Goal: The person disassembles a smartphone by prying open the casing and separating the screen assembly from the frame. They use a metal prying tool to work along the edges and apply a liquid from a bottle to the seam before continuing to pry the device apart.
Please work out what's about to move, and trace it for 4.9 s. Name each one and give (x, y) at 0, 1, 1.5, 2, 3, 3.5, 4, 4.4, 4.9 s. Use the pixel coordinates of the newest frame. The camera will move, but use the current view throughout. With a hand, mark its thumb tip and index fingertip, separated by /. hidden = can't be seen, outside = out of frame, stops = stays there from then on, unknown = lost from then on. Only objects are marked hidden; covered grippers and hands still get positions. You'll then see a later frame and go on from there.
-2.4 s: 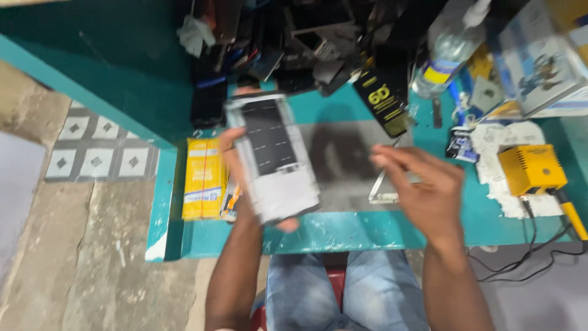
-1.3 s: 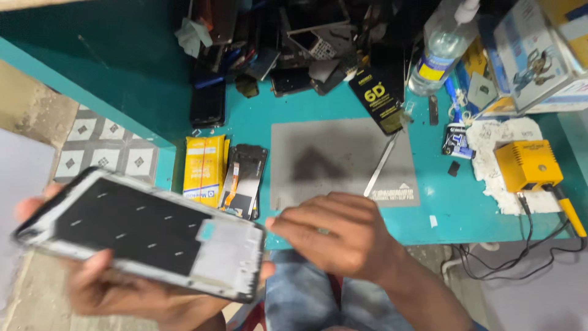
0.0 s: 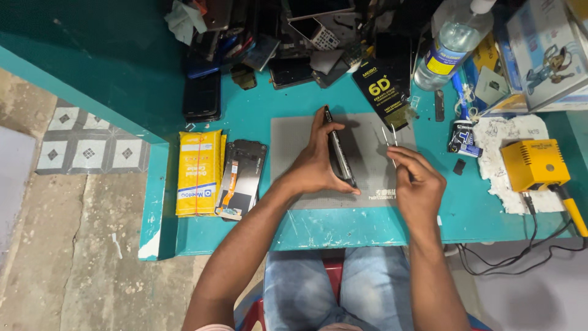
black smartphone frame: (339, 149) (338, 151) (335, 153) (337, 155) (336, 157) (334, 157) (334, 158) (336, 158) (345, 187)
metal tweezers: (391, 147) (422, 167) (397, 169) (397, 176) (379, 211) (377, 210) (379, 157) (378, 170) (378, 170)
left hand: (355, 197)/(339, 122) (349, 201)/(341, 125) (347, 202)/(338, 127) (346, 204)/(339, 129) (344, 209)/(336, 134) (342, 210)/(334, 135) (343, 209)/(334, 135) (345, 206)/(337, 134) (348, 207)/(352, 168)
right hand: (401, 164)/(390, 152) (412, 167)/(419, 141) (384, 168)/(381, 155) (386, 164)/(382, 155) (369, 203)/(374, 191) (366, 204)/(371, 190) (389, 190)/(376, 164) (314, 85)/(285, 62) (68, 81)/(66, 45)

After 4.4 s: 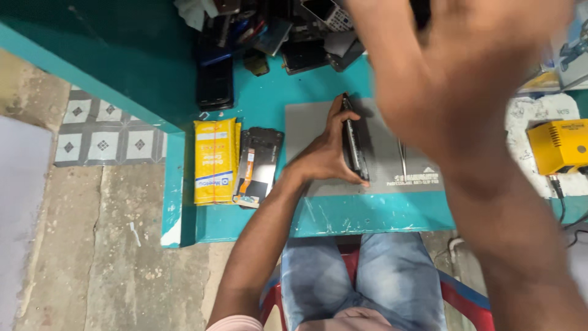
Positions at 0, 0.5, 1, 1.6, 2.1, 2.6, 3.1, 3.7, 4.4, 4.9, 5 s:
black smartphone frame: (355, 138) (364, 166) (353, 139) (362, 152) (365, 154) (366, 157) (366, 158) (363, 154) (358, 148) (355, 143) (355, 143)
dark bottle with yellow and white label: hidden (138, 32) (401, 106) (421, 96) (423, 99) (422, 101) (422, 101) (421, 104) (416, 110) stops
left hand: (364, 187)/(356, 113) (368, 188)/(372, 147) (360, 189)/(349, 109) (359, 219)/(351, 125) (358, 223)/(359, 128) (360, 228)/(363, 132) (362, 224)/(362, 133) (360, 223)/(357, 130) (361, 217)/(352, 122) (359, 211)/(349, 119) (359, 211)/(348, 119)
right hand: (335, 67)/(304, 43) (85, 88)/(78, 47) (372, 143)/(405, 80) (419, 105)/(416, 80) (430, 107)/(413, 91) (434, 110)/(412, 95) (429, 107)/(409, 96) (427, 108)/(407, 100) (418, 112)/(403, 107) (410, 113)/(397, 112) (410, 114)/(397, 112)

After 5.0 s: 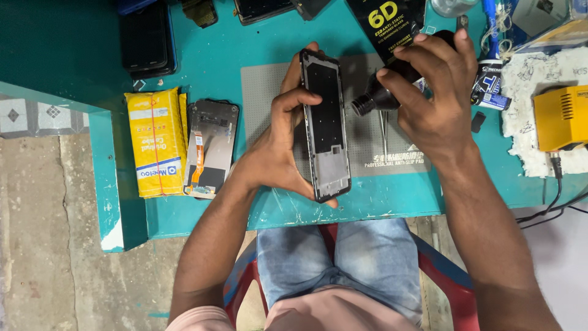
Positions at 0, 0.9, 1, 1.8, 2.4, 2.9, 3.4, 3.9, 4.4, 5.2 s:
black smartphone frame: (325, 125) (317, 117) (317, 115) (311, 107) (300, 97) (295, 91) (291, 88) (291, 85) (312, 100) (320, 110)
dark bottle with yellow and white label: (407, 76) (398, 85) (397, 85) (391, 91) (386, 92) (384, 95) (384, 97) (394, 104) (473, 62) (470, 68)
left hand: (332, 204)/(315, 95) (329, 196)/(303, 86) (328, 194)/(302, 85) (326, 187)/(292, 81) (321, 178)/(281, 72) (318, 169)/(273, 67) (318, 165)/(268, 65) (320, 158)/(270, 60) (326, 164)/(307, 69) (326, 172)/(319, 78)
right hand: (400, 78)/(382, 78) (389, 83)/(375, 86) (388, 84)/(374, 86) (380, 86)/(368, 92) (377, 89)/(366, 95) (379, 93)/(363, 101) (374, 93)/(361, 102) (396, 98)/(382, 93) (435, 70)/(497, 42) (388, 131)/(400, 129)

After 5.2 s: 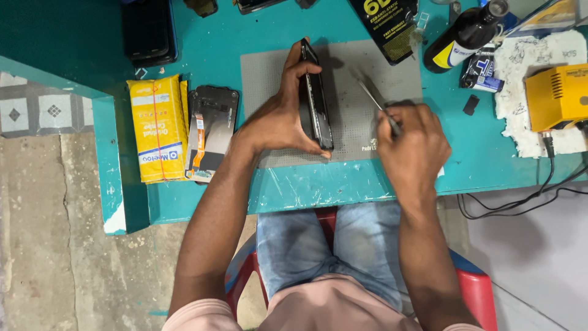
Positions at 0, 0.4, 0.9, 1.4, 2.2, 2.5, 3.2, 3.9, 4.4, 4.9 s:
metal tweezers: (375, 99) (392, 116) (383, 123) (376, 122) (381, 127) (380, 130) (376, 158) (374, 163) (371, 163) (351, 146)
right hand: (384, 115)/(395, 113) (413, 121)/(424, 113) (362, 118)/(370, 103) (368, 123)/(368, 107) (370, 127)/(372, 113) (364, 132)/(368, 116) (361, 159)/(366, 141) (359, 170)/(364, 151) (358, 168)/(363, 151) (338, 137)/(341, 117)

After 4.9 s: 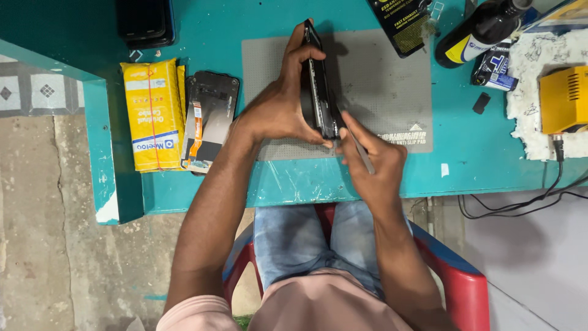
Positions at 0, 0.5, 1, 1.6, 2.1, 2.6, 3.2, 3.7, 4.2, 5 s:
metal tweezers: (356, 143) (355, 114) (351, 124) (348, 128) (351, 123) (346, 89) (349, 97) (358, 168) (366, 178) (365, 182)
right hand: (342, 131)/(346, 110) (340, 104)/(340, 85) (335, 116)/(337, 92) (334, 118)/(337, 93) (335, 115)/(337, 90) (333, 83)/(331, 59) (337, 91)/(334, 66) (349, 168)/(348, 142) (356, 178)/(359, 156) (355, 181)/(357, 160)

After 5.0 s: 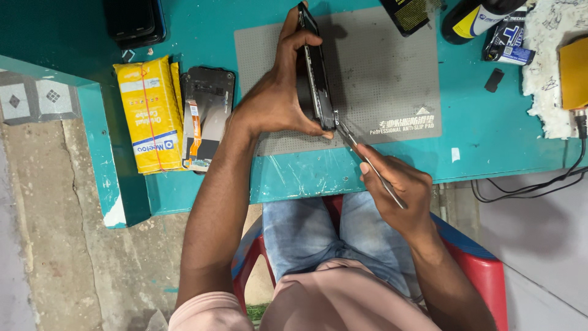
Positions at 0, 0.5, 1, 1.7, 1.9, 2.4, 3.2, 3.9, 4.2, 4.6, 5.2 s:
metal tweezers: (371, 165) (371, 166) (368, 157) (366, 164) (366, 163) (366, 163) (370, 162) (358, 123) (364, 141) (373, 117) (382, 131)
right hand: (361, 165)/(362, 143) (361, 166)/(362, 144) (355, 152)/(358, 128) (358, 166)/(360, 143) (359, 164)/(359, 142) (357, 162)/(358, 138) (358, 159)/(358, 132) (348, 116)/(349, 90) (350, 135)/(351, 106) (359, 119)/(362, 94) (371, 128)/(371, 108)

